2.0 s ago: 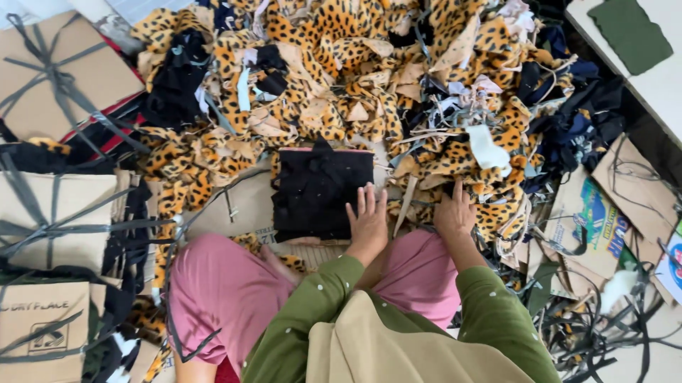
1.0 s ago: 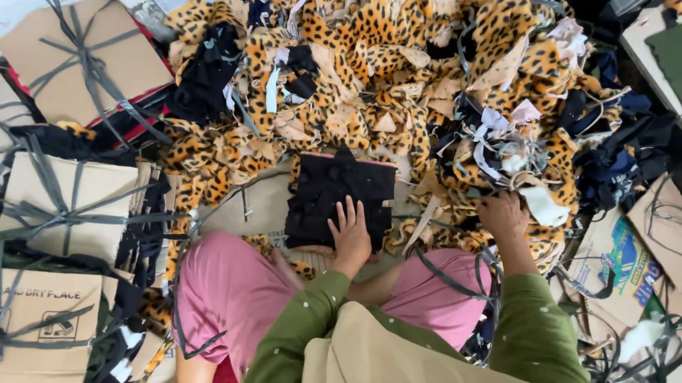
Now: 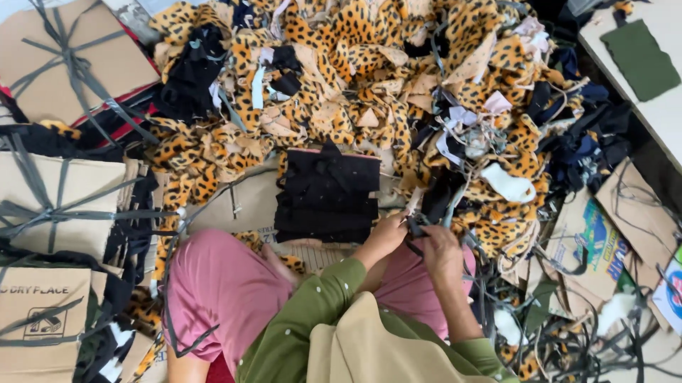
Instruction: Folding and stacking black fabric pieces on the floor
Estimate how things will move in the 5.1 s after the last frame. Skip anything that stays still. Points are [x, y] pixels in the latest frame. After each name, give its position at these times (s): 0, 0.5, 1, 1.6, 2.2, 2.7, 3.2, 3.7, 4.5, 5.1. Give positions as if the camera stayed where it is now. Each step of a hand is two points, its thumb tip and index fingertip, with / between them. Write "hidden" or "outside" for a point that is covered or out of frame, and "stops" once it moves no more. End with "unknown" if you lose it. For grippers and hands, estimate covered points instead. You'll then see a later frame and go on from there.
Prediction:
irregular black fabric piece: [432, 207] [429, 223] [493, 204] [481, 228] [413, 240] [410, 246] [384, 271] [356, 248] [339, 193] [337, 175]
left hand: [409, 221]/[411, 209] [426, 225]/[424, 217] [437, 229]/[440, 208] [428, 215]/[428, 212] [402, 239]/[405, 234] [391, 238]/[393, 223] [381, 260]/[378, 246] [347, 241]/[341, 221] [323, 201]/[328, 189] [331, 186]/[329, 171]
right hand: [427, 239]/[423, 228] [429, 261]/[419, 255] [517, 200]/[511, 203] [509, 213]/[505, 211] [444, 237]/[420, 248] [395, 255]/[405, 246] [377, 273]/[381, 276] [442, 219]/[446, 222] [370, 188]/[372, 191] [356, 175]/[357, 167]

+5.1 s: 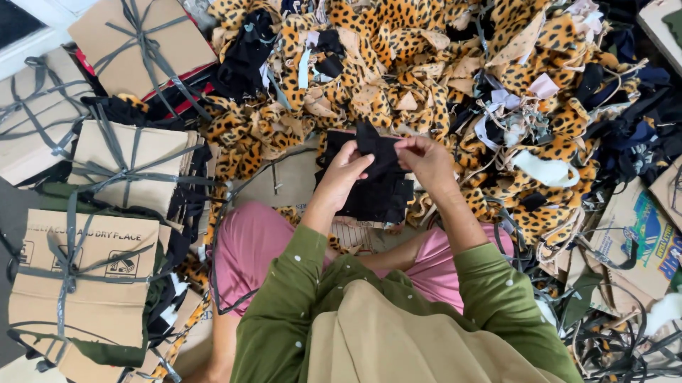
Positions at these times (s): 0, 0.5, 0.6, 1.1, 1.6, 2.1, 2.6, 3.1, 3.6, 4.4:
irregular black fabric piece: [378, 151] [372, 172] [371, 177] [367, 182] [366, 185] [370, 184] [366, 184] [366, 178] stops
left hand: [374, 158]/[372, 145] [369, 190]/[354, 178] [364, 202]/[347, 190] [357, 212]/[345, 197] [359, 217]/[345, 200] [354, 217]/[343, 203] [360, 221]/[356, 212] [364, 217]/[350, 196] [360, 220]/[344, 188] [353, 219]/[351, 182]
right hand: [397, 151]/[399, 143] [396, 208]/[395, 200] [391, 214]/[391, 205] [383, 188]/[387, 187] [385, 188]/[388, 188] [392, 200]/[398, 196] [381, 177]/[386, 174] [366, 202]/[369, 175] [360, 205]/[362, 180] [354, 207]/[350, 176]

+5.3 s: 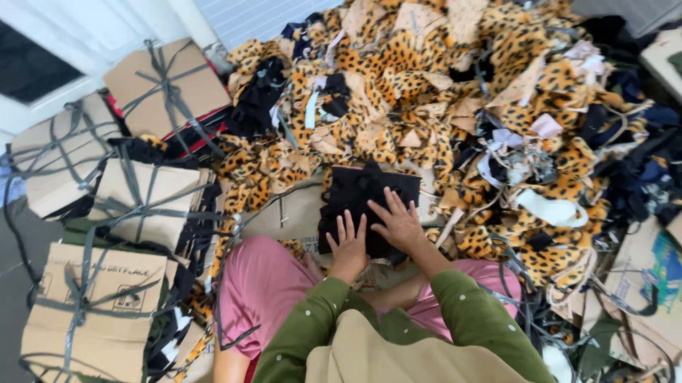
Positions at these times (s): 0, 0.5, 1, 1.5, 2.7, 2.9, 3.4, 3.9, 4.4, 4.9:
wide black fabric strip: hidden hidden [531, 166] [469, 233] [466, 252] [469, 257] [448, 260] [410, 240] [383, 214] [370, 213]
left hand: [365, 256]/[363, 216] [450, 225]/[468, 190] [456, 227]/[449, 198] [473, 227]/[471, 232] [456, 257]/[451, 248] [454, 261]/[461, 254] [439, 265]/[437, 253] [387, 262]/[387, 253] [344, 239]/[344, 231] [357, 242]/[349, 216]
right hand: [370, 228]/[368, 202] [477, 192]/[489, 177] [555, 174]/[545, 159] [470, 265]/[463, 253] [479, 268]/[455, 267] [473, 243]/[461, 244] [455, 243]/[461, 244] [431, 221]/[441, 219] [415, 195]/[429, 182] [359, 222]/[361, 200]

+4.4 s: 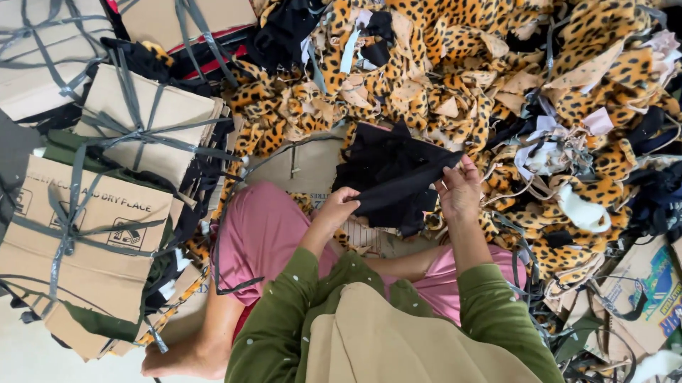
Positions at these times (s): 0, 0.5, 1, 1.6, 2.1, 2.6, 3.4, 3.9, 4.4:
small black fabric strip: hidden hidden hidden hidden [519, 190] [481, 240] [504, 225] [457, 227] [408, 261]
left hand: [359, 202]/[360, 193] [375, 208]/[371, 179] [377, 213]/[372, 185] [465, 239]/[481, 209] [444, 220]/[447, 190] [480, 234]/[483, 223] [466, 226]/[469, 204] [468, 233]/[463, 221] [409, 254]/[416, 238]
right hand: [445, 170]/[462, 158] [378, 187]/[385, 163] [371, 185]/[376, 164] [519, 237]/[540, 225] [490, 192]/[502, 185] [478, 258]/[475, 243] [532, 226]/[532, 236] [442, 246]/[448, 242] [428, 225]/[411, 235]

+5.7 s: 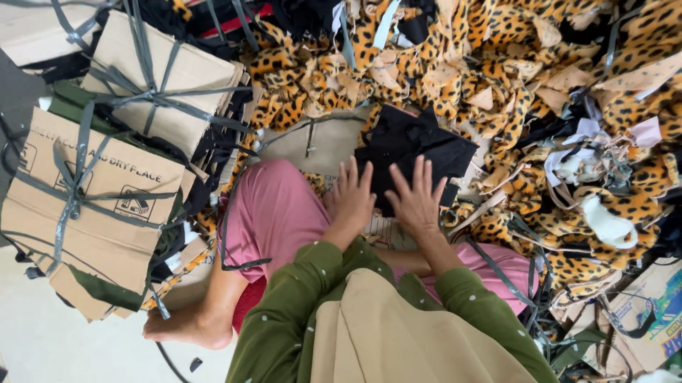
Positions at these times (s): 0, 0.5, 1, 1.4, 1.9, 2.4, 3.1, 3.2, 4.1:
bunch of black fabric scraps: [304, 16] [304, 16] [304, 16] [304, 16] outside outside [578, 178] stops
small black fabric piece: hidden hidden hidden hidden hidden hidden hidden [564, 218] [451, 241]
left hand: [373, 191]/[368, 163] [378, 209]/[380, 178] [381, 210]/[382, 171] [339, 112]/[325, 64] [341, 85]/[322, 40] [455, 116]/[455, 55] [507, 230]/[510, 199] [508, 228]/[509, 197] [460, 255]/[468, 226]
right hand: [386, 192]/[392, 165] [378, 192]/[382, 167] [384, 187]/[387, 158] [343, 85]/[337, 58] [338, 9]/outside [592, 16]/outside [546, 216]/[549, 216] [555, 205]/[558, 219] [461, 243]/[457, 236]

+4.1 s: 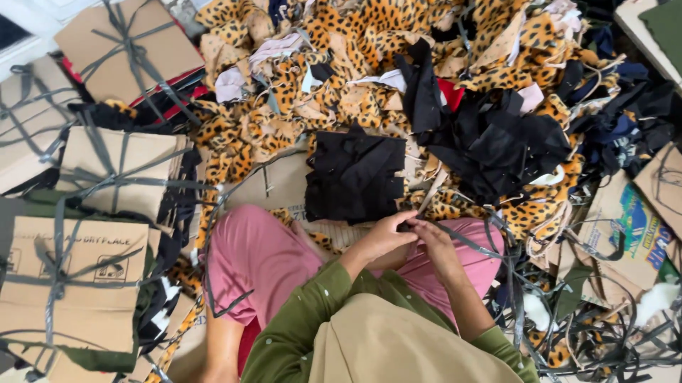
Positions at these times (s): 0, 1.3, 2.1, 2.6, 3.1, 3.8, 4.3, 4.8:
small black fabric piece: [407, 226] [385, 175] [382, 174] [378, 167] [386, 111] [381, 189] [370, 178] [370, 178]
left hand: [418, 235]/[418, 209] [379, 165]/[380, 143] [359, 176]/[356, 174] [365, 184]/[364, 180] [375, 117]/[364, 101] [376, 197]/[372, 188] [371, 216]/[368, 187] [367, 221]/[366, 189]
right hand: [414, 224]/[411, 220] [387, 194]/[398, 187] [385, 185]/[396, 173] [374, 180]/[382, 169] [390, 114]/[398, 96] [385, 201]/[393, 189] [363, 187]/[366, 163] [366, 193]/[362, 164]

